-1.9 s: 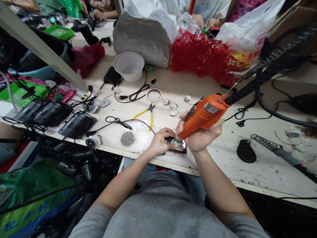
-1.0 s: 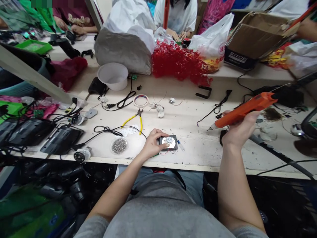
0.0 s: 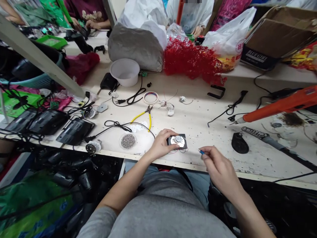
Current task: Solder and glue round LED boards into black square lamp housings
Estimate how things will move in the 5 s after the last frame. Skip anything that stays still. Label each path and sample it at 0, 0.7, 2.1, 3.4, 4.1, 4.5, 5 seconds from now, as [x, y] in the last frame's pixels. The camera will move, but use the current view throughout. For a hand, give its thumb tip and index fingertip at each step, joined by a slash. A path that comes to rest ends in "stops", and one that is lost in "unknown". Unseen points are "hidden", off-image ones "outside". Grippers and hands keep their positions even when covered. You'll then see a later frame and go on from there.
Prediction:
small blue-handled screwdriver: [202, 153] [181, 150] [177, 146] [176, 145] [177, 144] [176, 144] [205, 143]
left hand: [178, 148]/[179, 135] [178, 150]/[177, 136] [176, 149]/[172, 139] [172, 143]/[173, 138] [170, 138]/[169, 142] [170, 138]/[170, 142] [165, 134]/[163, 136]
right hand: [203, 153]/[198, 151] [187, 161]/[180, 150] [181, 152]/[174, 147] [179, 150]/[173, 146] [180, 148]/[174, 146] [180, 148]/[174, 145] [205, 147]/[201, 142]

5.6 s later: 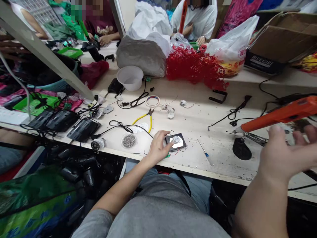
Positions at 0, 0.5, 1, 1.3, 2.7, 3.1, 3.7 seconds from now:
orange electric screwdriver: [280, 114] [245, 115] [243, 93] [227, 86] [236, 131] [228, 125] hidden
left hand: [172, 142]/[170, 134] [176, 157]/[182, 140] [173, 150]/[174, 134] [160, 140]/[159, 134] [169, 144]/[166, 147] [170, 143]/[168, 147] [175, 150]/[170, 139]
right hand: [258, 127]/outside [226, 115]/[240, 109] [231, 86]/[234, 89] [219, 78]/[221, 82] [291, 154]/[203, 112] [260, 146]/[180, 116] unknown

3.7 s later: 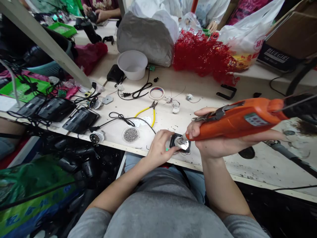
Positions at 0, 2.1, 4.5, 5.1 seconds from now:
round LED board with driver and cord: [182, 142] [184, 143] [167, 134] [187, 126]
left hand: [180, 147]/[175, 135] [185, 145]/[185, 138] [165, 135]/[168, 127] [163, 133]/[169, 120]

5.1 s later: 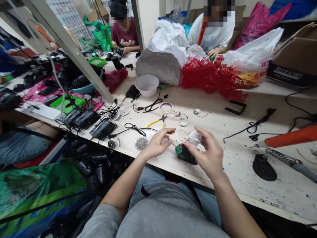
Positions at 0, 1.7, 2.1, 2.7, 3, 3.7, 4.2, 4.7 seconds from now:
round LED board with driver and cord: hidden hidden hidden hidden [114, 143] [157, 112] [195, 149] [197, 147]
left hand: [172, 143]/[177, 132] [55, 86]/[51, 92] [107, 109]/[107, 109] [101, 92]/[104, 92] [77, 56]/[82, 62] unknown
right hand: [185, 141]/[193, 128] [155, 170]/[155, 170] [153, 173]/[153, 173] [157, 171]/[157, 173] [157, 166]/[156, 168] [145, 114]/[154, 103] [182, 151]/[181, 152] [192, 147]/[191, 150]

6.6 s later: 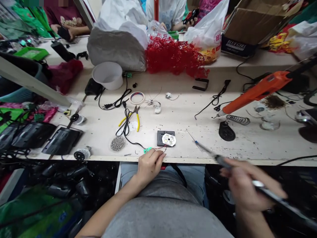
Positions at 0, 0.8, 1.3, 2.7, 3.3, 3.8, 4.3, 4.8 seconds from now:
round LED board with driver and cord: [169, 139] [169, 139] [169, 139] [169, 139] [169, 139] [162, 137] [156, 135] [167, 140]
soldering iron: [238, 173] [193, 172] [191, 171] hidden outside [284, 166] [274, 160] [265, 155]
left hand: [163, 153]/[164, 155] [162, 154]/[162, 157] [162, 155]/[162, 158] [226, 170]/[221, 171] [214, 157]/[211, 159] [160, 124]/[158, 119] [159, 146]/[157, 127] [164, 123]/[161, 115]
right hand: [231, 165]/[216, 158] [188, 161]/[182, 158] [185, 162]/[179, 159] unknown

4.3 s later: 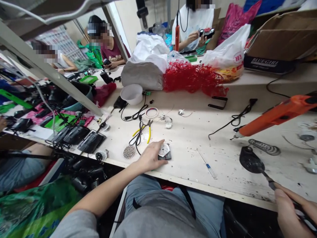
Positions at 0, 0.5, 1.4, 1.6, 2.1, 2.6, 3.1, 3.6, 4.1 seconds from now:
round LED board with driver and cord: [164, 149] [173, 156] stops
soldering iron: [291, 205] [284, 196] [280, 202] [279, 203] [246, 194] [187, 162] [184, 162] [184, 164] [181, 158]
small round motor with wires: [168, 124] [168, 124] [164, 133] [164, 132] [157, 147] [161, 179] [161, 177] [162, 175] [162, 173]
left hand: [166, 161]/[166, 141] [172, 139]/[171, 130] [171, 124]/[166, 122] [171, 122]/[168, 121] [161, 141]/[158, 139] [173, 168]/[171, 165] [175, 169]/[172, 166] [171, 165]/[172, 168] [167, 163]/[166, 165]

